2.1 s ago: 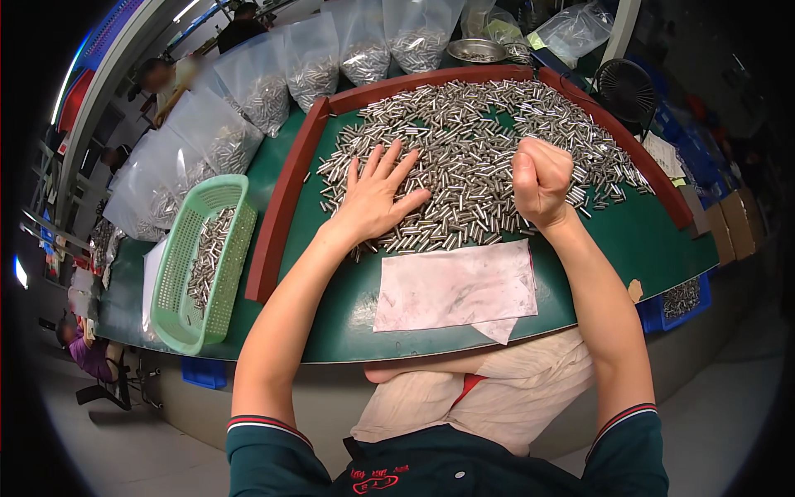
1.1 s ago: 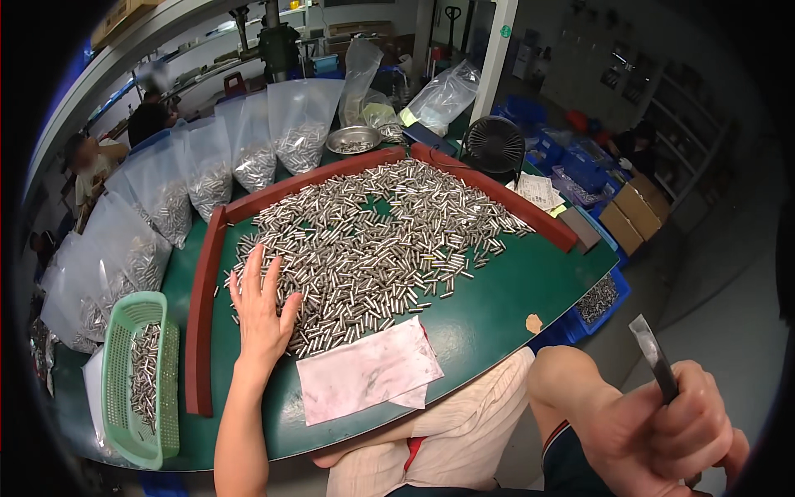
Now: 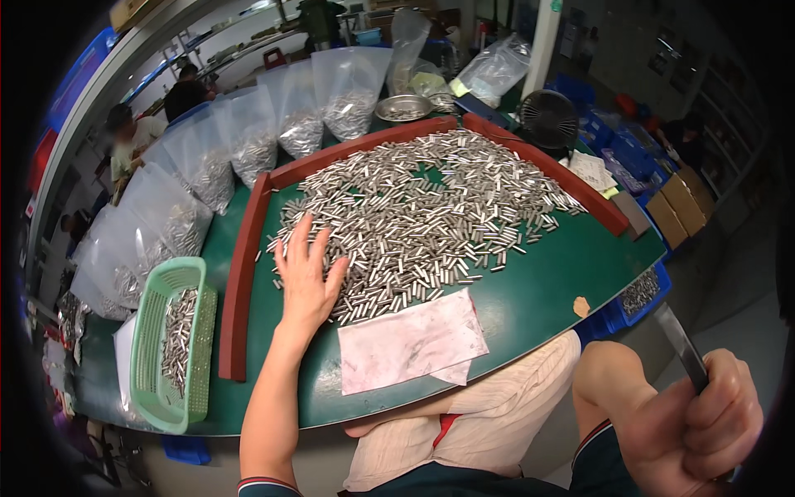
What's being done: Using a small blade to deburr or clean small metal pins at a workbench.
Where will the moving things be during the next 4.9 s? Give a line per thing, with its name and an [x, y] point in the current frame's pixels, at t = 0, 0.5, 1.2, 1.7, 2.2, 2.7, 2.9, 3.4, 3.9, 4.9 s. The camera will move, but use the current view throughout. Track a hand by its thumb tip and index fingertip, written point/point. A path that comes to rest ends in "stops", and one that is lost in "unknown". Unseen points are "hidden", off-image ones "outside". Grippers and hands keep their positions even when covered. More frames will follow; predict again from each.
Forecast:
small flat metal blade: [686, 352] [549, 271] [382, 252] [399, 283] [392, 325] [397, 314] [407, 297] stops
small metal pin: hidden hidden hidden hidden [380, 334] [376, 328] [362, 319] [361, 321] [366, 324] hidden
left hand: [342, 263]/[324, 232] [320, 257]/[318, 248] [302, 327]/[295, 326] [310, 331]/[306, 330] [370, 340]/[366, 340] [367, 335]/[364, 331] [358, 322]/[364, 313] [358, 323]/[367, 318] [363, 329]/[368, 322] [355, 320]/[354, 317]

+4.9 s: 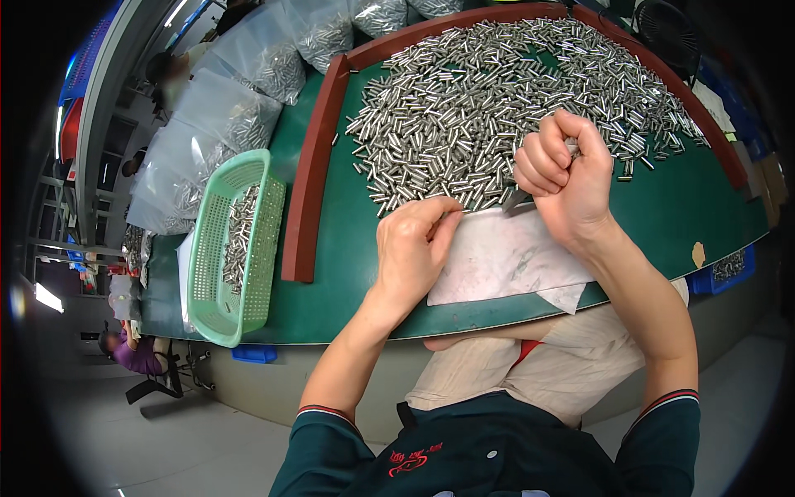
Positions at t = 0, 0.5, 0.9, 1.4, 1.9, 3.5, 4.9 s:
small metal pin: hidden [455, 209] [452, 220] [449, 220] [440, 220] hidden hidden
left hand: [447, 215]/[446, 212] [449, 216]/[445, 213] [447, 220]/[456, 218] [444, 215]/[458, 214] [433, 208]/[455, 210] [435, 214]/[444, 209] [415, 203]/[435, 210]

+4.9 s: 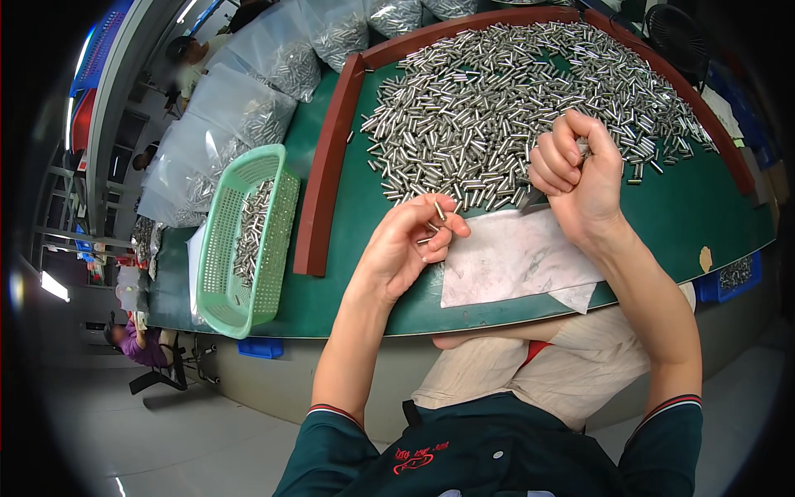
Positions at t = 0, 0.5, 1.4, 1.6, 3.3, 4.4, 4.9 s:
small flat metal blade: [532, 199] [531, 200] [532, 197] [526, 210] [512, 227] [521, 213] [520, 215]
small metal pin: hidden hidden [462, 213] [490, 230] [492, 234] [460, 211] [459, 214]
left hand: [429, 201]/[448, 208] [452, 217]/[443, 216] [457, 216]/[464, 215] [481, 235]/[477, 232] [485, 237]/[478, 235] [455, 210]/[463, 214] [449, 207]/[460, 210]
right hand: [567, 116]/[577, 159] [565, 116]/[577, 158] [566, 114]/[578, 157] [556, 125]/[568, 170] [539, 147]/[550, 198] [560, 138]/[573, 180] [552, 134]/[570, 176]

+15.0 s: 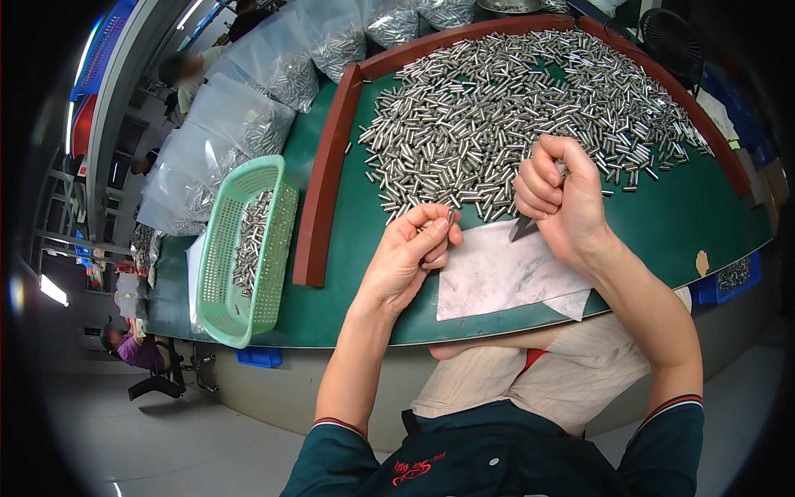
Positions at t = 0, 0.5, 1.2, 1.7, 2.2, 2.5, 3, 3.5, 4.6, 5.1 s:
small metal pin: hidden hidden [429, 250] [423, 240] [465, 193] [460, 189] [458, 192] [488, 240] stops
left hand: [442, 220]/[452, 219] [438, 214]/[456, 213] [422, 231]/[410, 234] [422, 248]/[409, 241] [453, 191]/[459, 195] [451, 194]/[460, 192] [450, 191]/[462, 193] [487, 246]/[477, 240] [485, 246]/[475, 245] [486, 248]/[474, 247]

